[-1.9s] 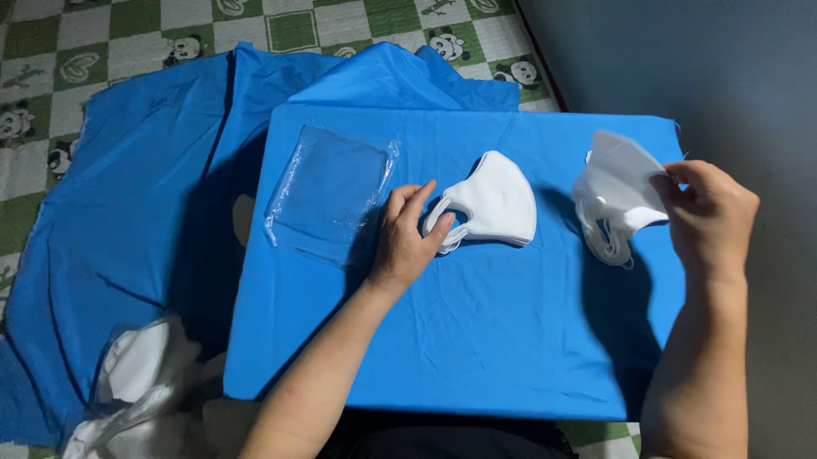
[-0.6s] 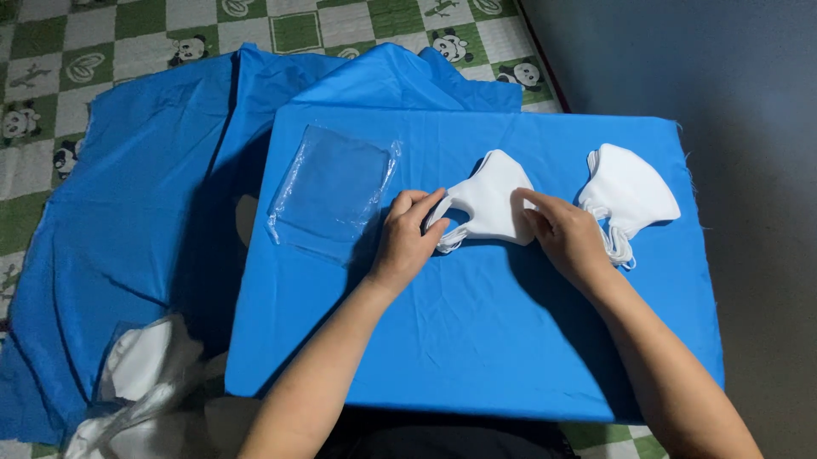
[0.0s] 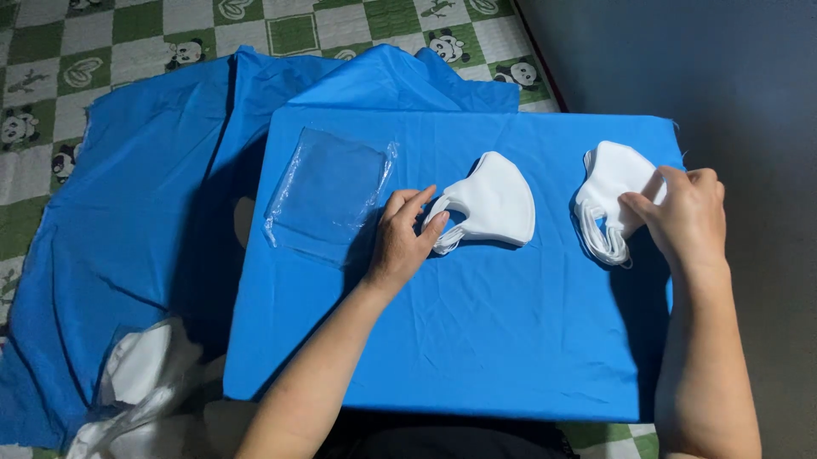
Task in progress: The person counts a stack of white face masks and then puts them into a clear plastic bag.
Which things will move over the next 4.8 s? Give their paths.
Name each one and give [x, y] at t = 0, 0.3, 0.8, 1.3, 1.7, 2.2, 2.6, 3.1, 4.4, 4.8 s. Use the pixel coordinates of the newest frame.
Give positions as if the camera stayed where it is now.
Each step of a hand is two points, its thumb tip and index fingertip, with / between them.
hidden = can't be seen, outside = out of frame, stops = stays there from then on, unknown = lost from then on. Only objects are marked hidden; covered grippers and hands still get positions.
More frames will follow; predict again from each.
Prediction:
white face mask: [624, 181] [624, 183] [553, 192] [494, 193] [484, 200] [495, 191] stops
white face mask: hidden hidden [619, 180] [619, 180] [619, 180] [616, 183] [624, 183] [626, 185] [617, 187] [515, 206]
left hand: [444, 215]/[433, 186] [444, 215]/[432, 184] [461, 248]/[447, 179] [435, 213]/[433, 181] [436, 223]/[437, 191] [440, 216]/[426, 187] [440, 215]/[427, 187] [440, 217]/[427, 189] [442, 216]/[427, 185] [478, 259]/[454, 181]
right hand: [626, 199]/[657, 182] [629, 201]/[662, 173] [610, 212]/[609, 176] [538, 202]/[545, 164] [524, 213]/[514, 194] [616, 190]/[639, 153] [629, 200]/[654, 180] [667, 187]/[668, 182] [661, 187]/[659, 179] [562, 206]/[565, 191]

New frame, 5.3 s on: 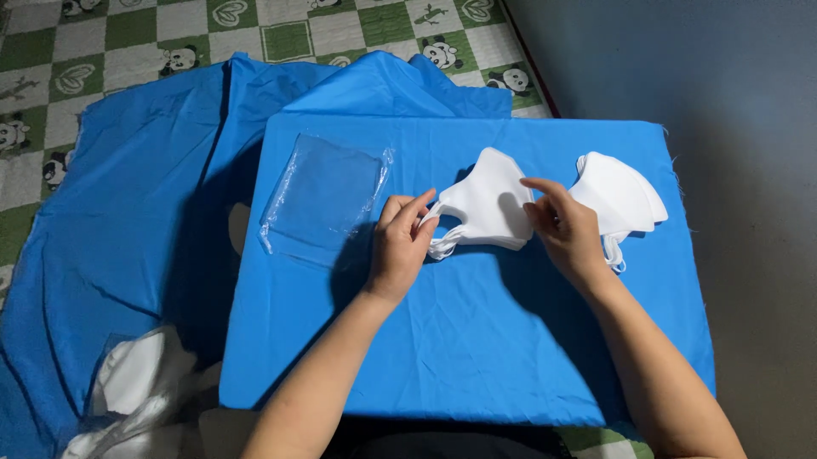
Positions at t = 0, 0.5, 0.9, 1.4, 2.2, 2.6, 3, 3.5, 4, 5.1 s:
white face mask: [614, 194] [614, 194] [605, 193] [604, 191] [496, 194] [486, 200] [483, 201] [488, 202] [488, 202] hidden
white face mask: hidden hidden hidden hidden [621, 191] [621, 191] [621, 191] [621, 191] [612, 193] [498, 208]
left hand: [434, 218]/[432, 189] [442, 221]/[432, 193] [438, 220]/[424, 190] [439, 220]/[424, 190] [435, 218]/[425, 181] [433, 219]/[433, 190] [435, 225]/[438, 191] [440, 223]/[429, 189] [438, 221]/[425, 189] [465, 250]/[448, 191]
right hand: [531, 205]/[528, 181] [543, 211]/[533, 189] [621, 205]/[659, 167] [624, 205]/[646, 178] [538, 209]/[545, 165] [526, 208]/[524, 178] [521, 213]/[510, 197] [564, 196]/[559, 173] [624, 205]/[647, 192] [543, 220]/[541, 197]

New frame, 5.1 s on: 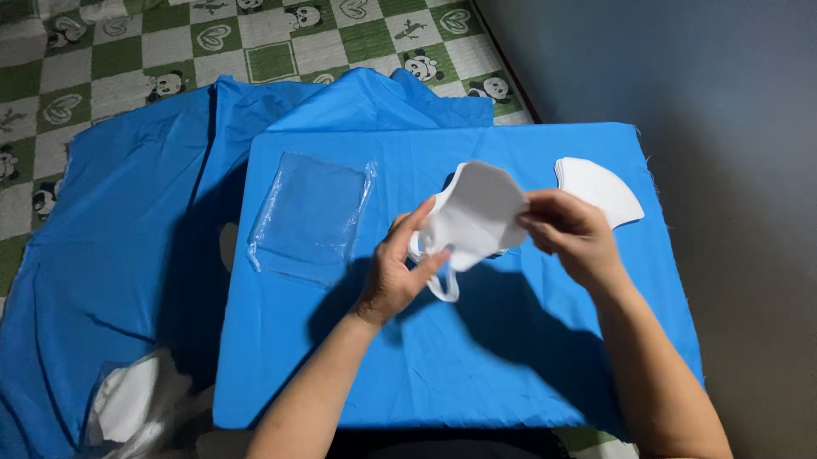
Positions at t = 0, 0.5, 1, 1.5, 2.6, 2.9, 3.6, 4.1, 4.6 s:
white face mask: [476, 214] [465, 204] [461, 206] [465, 206] [465, 206] [465, 206] hidden hidden hidden
white face mask: [599, 189] [599, 189] [599, 189] [599, 189] [586, 194] [587, 194] [479, 195] [465, 205] [468, 207]
left hand: [449, 256]/[429, 200] [415, 229]/[415, 202] [417, 234]/[413, 206] [424, 233]/[418, 207] [421, 232]/[409, 199] [421, 232]/[407, 199] [421, 230]/[404, 189] [414, 232]/[412, 200] [422, 231]/[410, 201]
right hand: [525, 223]/[520, 200] [504, 213]/[500, 184] [501, 215]/[491, 199] [506, 214]/[494, 202] [603, 215]/[620, 172] [620, 192]/[623, 192] [519, 207]/[521, 173] [509, 212]/[503, 180] [563, 202]/[570, 172]

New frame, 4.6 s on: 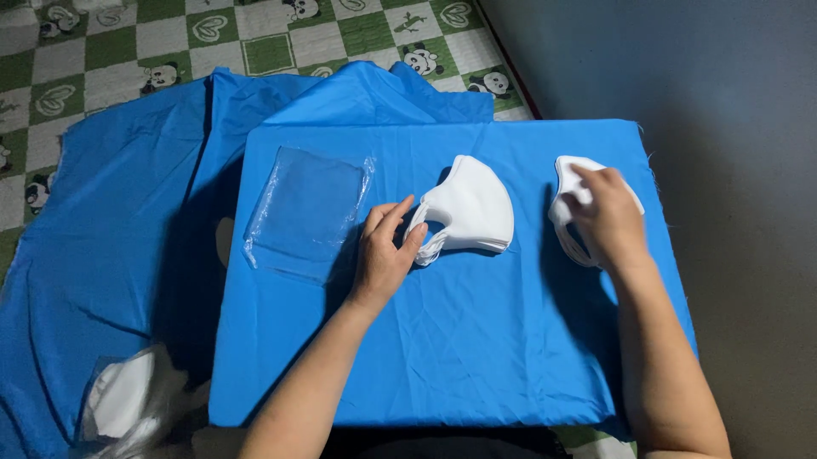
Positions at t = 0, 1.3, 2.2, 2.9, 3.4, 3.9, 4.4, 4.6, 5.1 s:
white face mask: [581, 182] [592, 190] [469, 195] stops
right hand: [565, 198]/[573, 168] [627, 193]/[628, 188] [510, 207]/[511, 168] [509, 211]/[496, 186] [514, 210]/[503, 190] [599, 209]/[622, 165] [595, 210]/[620, 165] [593, 208]/[617, 167] [615, 190]/[608, 187]

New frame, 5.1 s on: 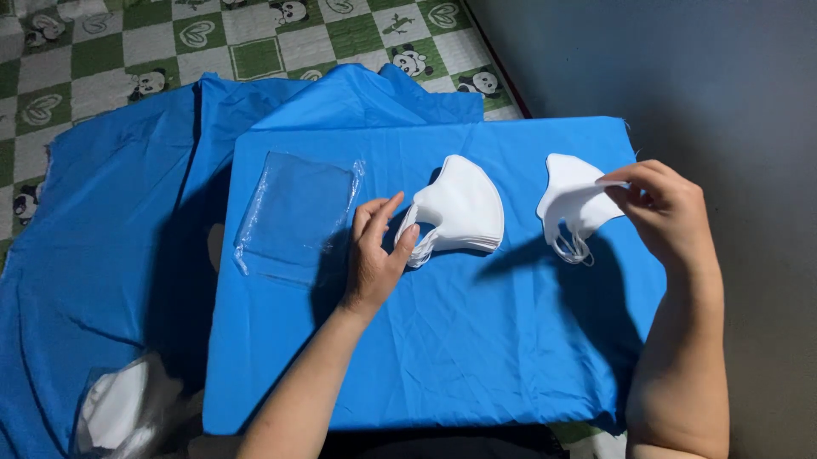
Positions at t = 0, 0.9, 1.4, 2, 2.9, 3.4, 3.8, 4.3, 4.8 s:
white face mask: [582, 204] [471, 194] [463, 194] [452, 204] [462, 193] [462, 193] [462, 193] [462, 193] hidden
white face mask: [571, 171] [571, 171] [571, 171] [571, 171] [577, 189] [577, 188] [582, 189] [485, 204] [454, 199]
left hand: [413, 229]/[401, 195] [416, 234]/[409, 198] [410, 225]/[400, 191] [421, 229]/[407, 197] [419, 229]/[403, 197] [420, 229]/[404, 196] [420, 231]/[401, 194] [450, 263]/[425, 200] [410, 229]/[399, 195]
right hand: [607, 188]/[600, 186] [510, 213]/[508, 179] [509, 208]/[515, 165] [499, 212]/[489, 190] [589, 207]/[617, 164] [592, 201]/[606, 165] [617, 183]/[619, 174] [523, 213]/[523, 195] [496, 206]/[498, 171]

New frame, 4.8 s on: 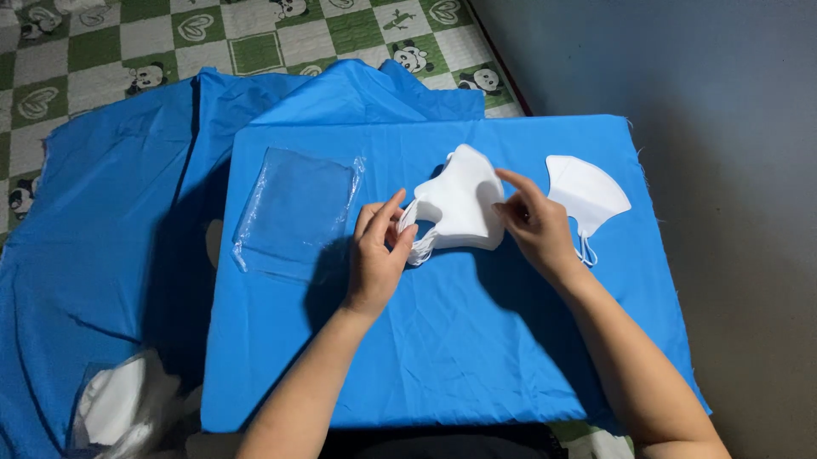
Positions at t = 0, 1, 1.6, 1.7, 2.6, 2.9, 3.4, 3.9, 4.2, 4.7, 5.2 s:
left hand: [411, 227]/[401, 193] [438, 239]/[401, 186] [453, 253]/[443, 213] [455, 251]/[443, 213] [466, 227]/[430, 197] [467, 226]/[428, 200] [466, 226]/[431, 192] [463, 226]/[427, 190] [446, 219]/[425, 185] [458, 222]/[422, 182] [450, 223]/[425, 182]
right hand: [498, 205]/[500, 170] [477, 221]/[508, 173] [467, 224]/[484, 210] [467, 222]/[488, 209] [454, 241]/[470, 197] [455, 239]/[464, 198] [463, 238]/[470, 197] [463, 239]/[471, 198] [464, 240]/[473, 199] [459, 244]/[475, 196] [457, 248]/[476, 195]

